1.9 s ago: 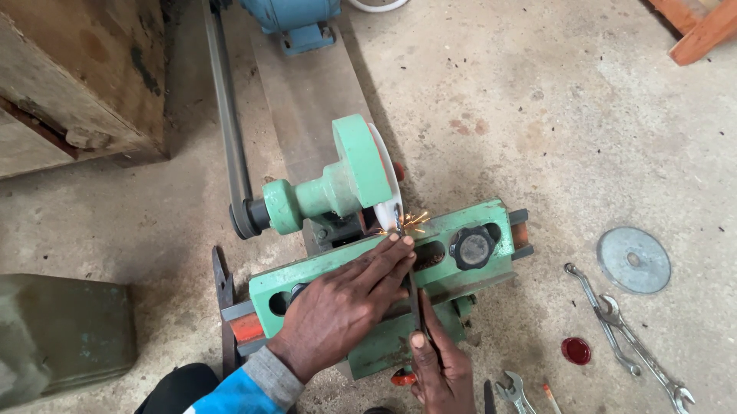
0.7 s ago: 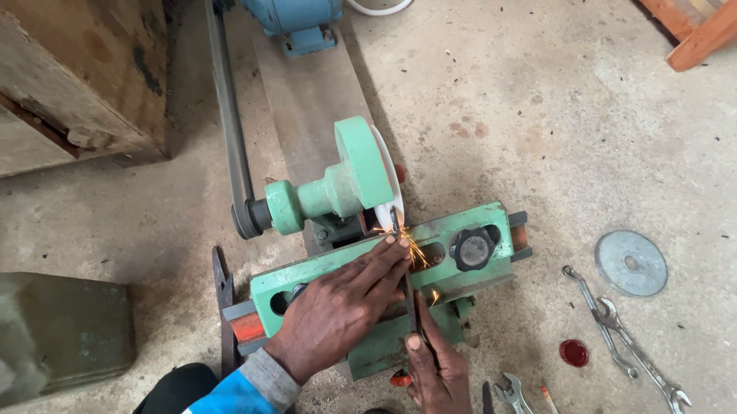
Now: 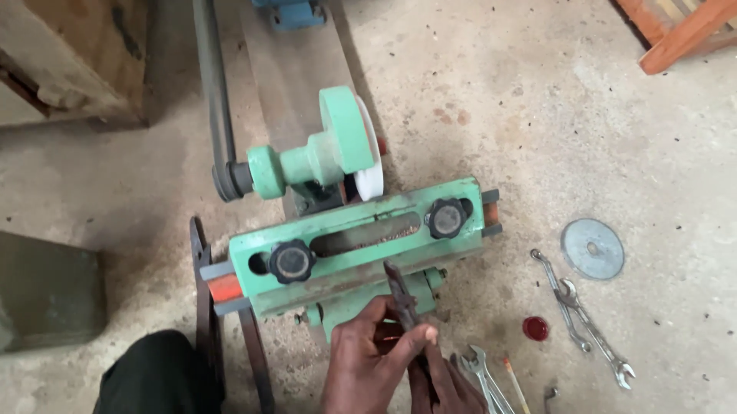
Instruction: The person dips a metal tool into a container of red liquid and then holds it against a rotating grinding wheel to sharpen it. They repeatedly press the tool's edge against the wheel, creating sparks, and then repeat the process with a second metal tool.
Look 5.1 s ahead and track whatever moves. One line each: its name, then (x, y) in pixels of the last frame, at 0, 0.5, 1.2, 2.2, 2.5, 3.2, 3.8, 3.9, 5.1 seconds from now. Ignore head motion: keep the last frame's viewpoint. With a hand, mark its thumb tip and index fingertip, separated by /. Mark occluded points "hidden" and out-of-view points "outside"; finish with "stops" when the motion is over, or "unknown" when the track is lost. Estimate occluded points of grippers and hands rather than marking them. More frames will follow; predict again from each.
thick dark pointed metal chisel: (412, 328) (427, 374) (419, 373) (415, 370) (412, 371) (425, 376) (426, 379) (441, 387) (556, 379)
left hand: (425, 325)/(407, 305) (423, 359)/(428, 334) (413, 363)/(429, 337) (408, 362)/(425, 337) (410, 364)/(419, 337) (408, 327)/(420, 336) (414, 332)/(427, 320) (415, 326)/(425, 314) (405, 346)/(404, 349)
right hand: (414, 365)/(434, 333) (429, 375)/(432, 361) (420, 367)/(430, 351) (412, 373)/(430, 354) (406, 376)/(424, 353) (424, 383)/(439, 358) (436, 396)/(436, 374) (446, 410)/(448, 382) (547, 371)/(554, 347)

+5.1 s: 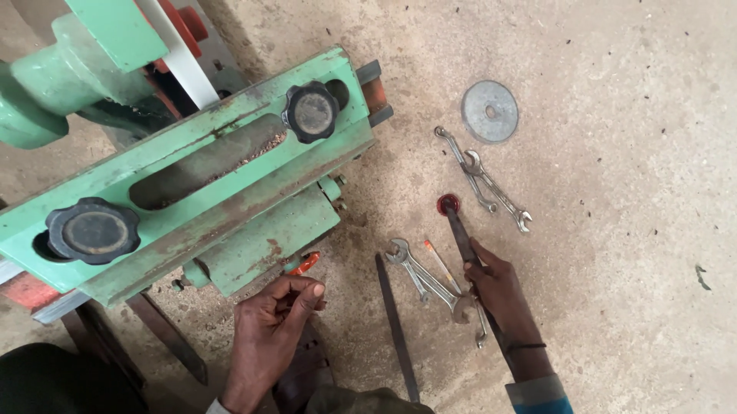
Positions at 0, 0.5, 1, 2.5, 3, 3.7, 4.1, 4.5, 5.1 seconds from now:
thick dark pointed metal chisel: (476, 271) (483, 266) (485, 281) (506, 256) stops
thin flat pointed metal blade: (396, 328) (396, 328) (396, 328) (406, 321) (408, 323) (329, 308) (326, 302) (297, 313) (320, 312)
left hand: (317, 291)/(319, 293) (315, 290)/(318, 291) (312, 291)/(315, 293) (353, 291)/(350, 291) (365, 285)/(364, 280) (324, 241)/(333, 221) (299, 245)/(306, 219) (297, 250)/(300, 217) (280, 246)/(301, 223)
right hand: (467, 266)/(471, 241) (472, 275)/(479, 248) (471, 272)/(490, 252) (400, 338)/(411, 328) (408, 340)/(411, 337) (366, 313)/(382, 302) (379, 297)/(397, 286) (377, 288)/(392, 285) (374, 313)/(387, 311)

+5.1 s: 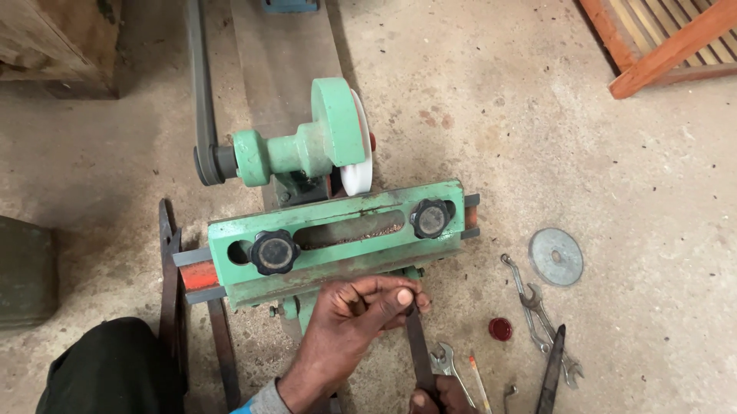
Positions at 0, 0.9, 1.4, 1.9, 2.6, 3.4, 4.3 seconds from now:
thin flat pointed metal blade: (419, 354) (397, 289) (384, 254) (384, 252) stops
left hand: (403, 297)/(415, 285) (375, 285)/(376, 248) (374, 281)/(384, 245) (380, 275)/(385, 240) (379, 275)/(384, 239) (381, 273)/(383, 236) (384, 270)/(387, 233)
right hand: (417, 388)/(428, 391) (395, 332)/(407, 299) (385, 298)/(391, 269) (386, 296)/(390, 270) (387, 294)/(390, 268) stops

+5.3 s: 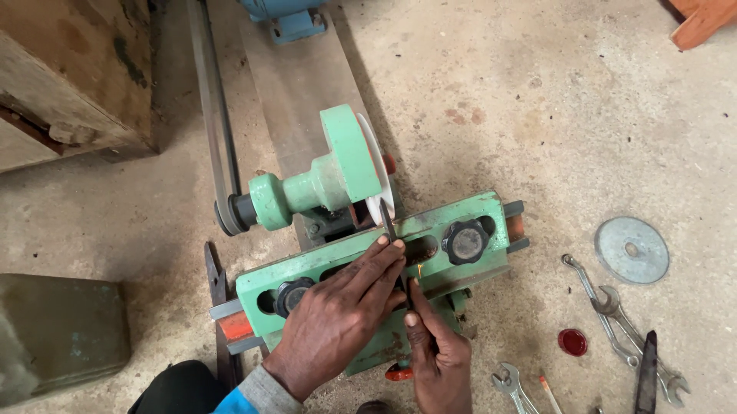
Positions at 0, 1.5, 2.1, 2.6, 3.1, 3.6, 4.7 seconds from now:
thin flat pointed metal blade: (404, 274) (406, 273) (406, 301) (419, 364) (416, 373) (422, 361) (399, 287)
left hand: (397, 301)/(395, 262) (398, 299)/(397, 260) (404, 331)/(398, 292) (418, 346)/(419, 328) (417, 366)/(414, 345) (410, 347)/(417, 323) (376, 307)/(398, 263)
right hand: (410, 316)/(414, 287) (412, 311)/(417, 281) (415, 340)/(416, 305) (438, 374)/(410, 358) (440, 379)/(408, 371) (448, 374)/(421, 355) (402, 331)/(413, 288)

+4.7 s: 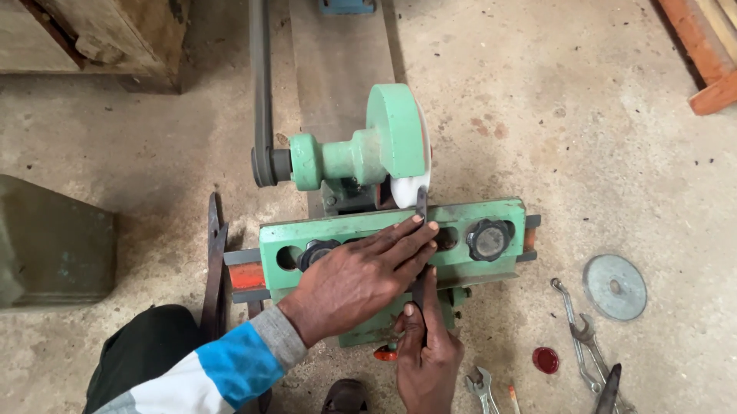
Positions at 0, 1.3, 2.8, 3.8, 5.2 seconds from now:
thin flat pointed metal blade: (419, 267) (419, 261) (415, 261) (417, 261) (424, 316)
left hand: (398, 280)/(429, 242) (397, 280)/(429, 234) (392, 281)/(422, 240) (392, 279)/(424, 238) (425, 317)/(416, 270)
right hand: (410, 309)/(428, 272) (413, 303)/(430, 265) (408, 302)/(426, 266) (409, 303)/(426, 266) (415, 350)/(439, 305)

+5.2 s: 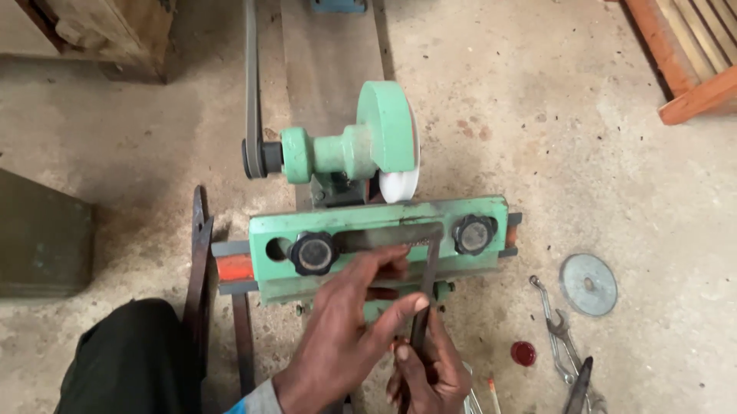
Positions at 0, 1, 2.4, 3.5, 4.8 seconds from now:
thin flat pointed metal blade: (423, 308) (401, 365) (439, 372) (421, 343) (410, 252)
left hand: (426, 307)/(418, 262) (429, 342)/(403, 356) (410, 320)/(429, 334) (418, 304)/(426, 292) (390, 270)/(417, 237)
right hand: (411, 343)/(435, 300) (411, 374)/(392, 357) (440, 379)/(444, 347) (412, 369)/(431, 327) (399, 286)/(416, 252)

